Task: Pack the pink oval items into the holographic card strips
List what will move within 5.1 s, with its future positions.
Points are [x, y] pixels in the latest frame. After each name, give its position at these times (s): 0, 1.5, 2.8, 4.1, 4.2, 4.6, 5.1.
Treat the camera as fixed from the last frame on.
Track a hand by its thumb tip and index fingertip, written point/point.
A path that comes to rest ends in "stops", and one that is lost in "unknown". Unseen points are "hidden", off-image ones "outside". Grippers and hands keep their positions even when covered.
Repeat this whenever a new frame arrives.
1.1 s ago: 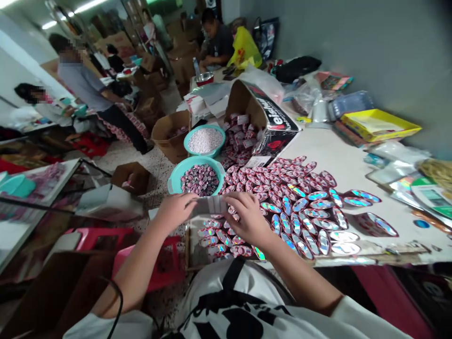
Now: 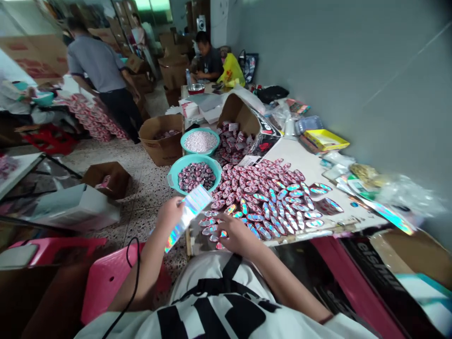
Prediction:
holographic sticker sheet: [188, 216] [197, 166] stops
small holographic sticker: hidden [267, 213] [256, 207] stops
left hand: [185, 202]/[185, 201] [264, 208]/[259, 208] [252, 202]/[252, 198] [252, 203]/[252, 201] [252, 202]/[252, 198] [250, 202]/[252, 204] [212, 189]/[212, 189]
right hand: [222, 238]/[217, 239] [277, 209]/[276, 213] [264, 211]/[261, 213] [264, 212]/[262, 213] [265, 212]/[265, 211] [264, 214]/[258, 212] [264, 215]/[258, 213]

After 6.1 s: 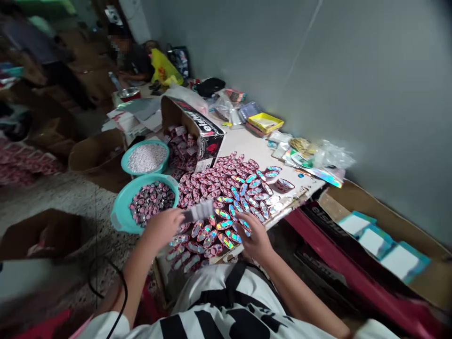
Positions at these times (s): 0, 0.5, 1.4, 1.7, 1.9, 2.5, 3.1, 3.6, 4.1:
holographic sticker sheet: [196, 212] [218, 249] [212, 245] [214, 242] [215, 241] [215, 243] [211, 243] [211, 240] [213, 236]
left hand: [179, 215]/[181, 217] [217, 242]/[216, 235] [210, 235]/[207, 228] [211, 231]/[212, 223] [211, 232]/[213, 225] [209, 235]/[213, 230] [207, 237]/[209, 234] [206, 235]/[205, 227] [207, 235]/[202, 222]
right hand: [238, 226]/[232, 215] [222, 233]/[213, 233] [217, 229]/[209, 227] [219, 228]/[212, 224] [221, 229]/[214, 226] [219, 231]/[212, 230] [216, 237]/[216, 235] [222, 238]/[219, 234] [224, 224]/[216, 220]

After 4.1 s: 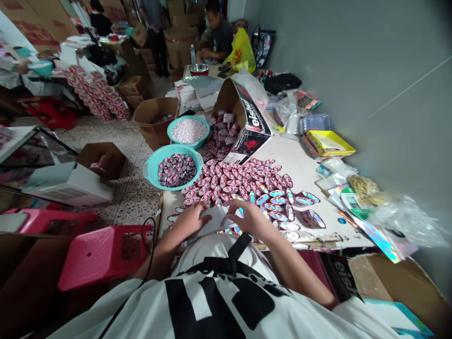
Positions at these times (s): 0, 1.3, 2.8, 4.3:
holographic sticker sheet: [213, 220] [203, 222] [187, 196] [187, 196]
small holographic sticker: hidden [221, 205] [231, 196] [232, 196]
left hand: [209, 216]/[209, 204] [195, 212]/[197, 213] [226, 196]/[225, 197] [225, 194]/[223, 195]
right hand: [229, 214]/[223, 207] [218, 224]/[217, 223] [236, 197]/[235, 200] [234, 199]/[233, 203]

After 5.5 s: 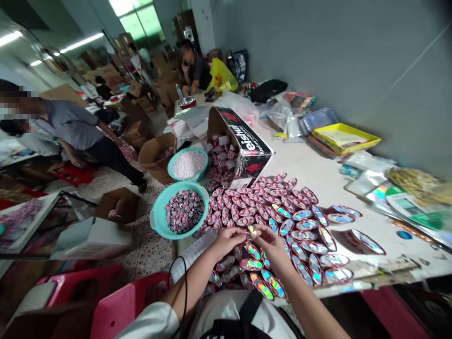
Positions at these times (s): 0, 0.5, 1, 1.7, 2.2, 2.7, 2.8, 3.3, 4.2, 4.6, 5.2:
small holographic sticker: [251, 231] [253, 236] [250, 242] [264, 229] [265, 223] [273, 222] [282, 212] [275, 215] [262, 221] stops
left hand: [246, 236]/[247, 237] [246, 236]/[248, 242] [244, 234]/[246, 240] [257, 223]/[255, 225] [261, 217]/[259, 219] [244, 228]/[244, 231] [239, 232]/[240, 235] [234, 241]/[236, 244] [257, 218]/[257, 220] stops

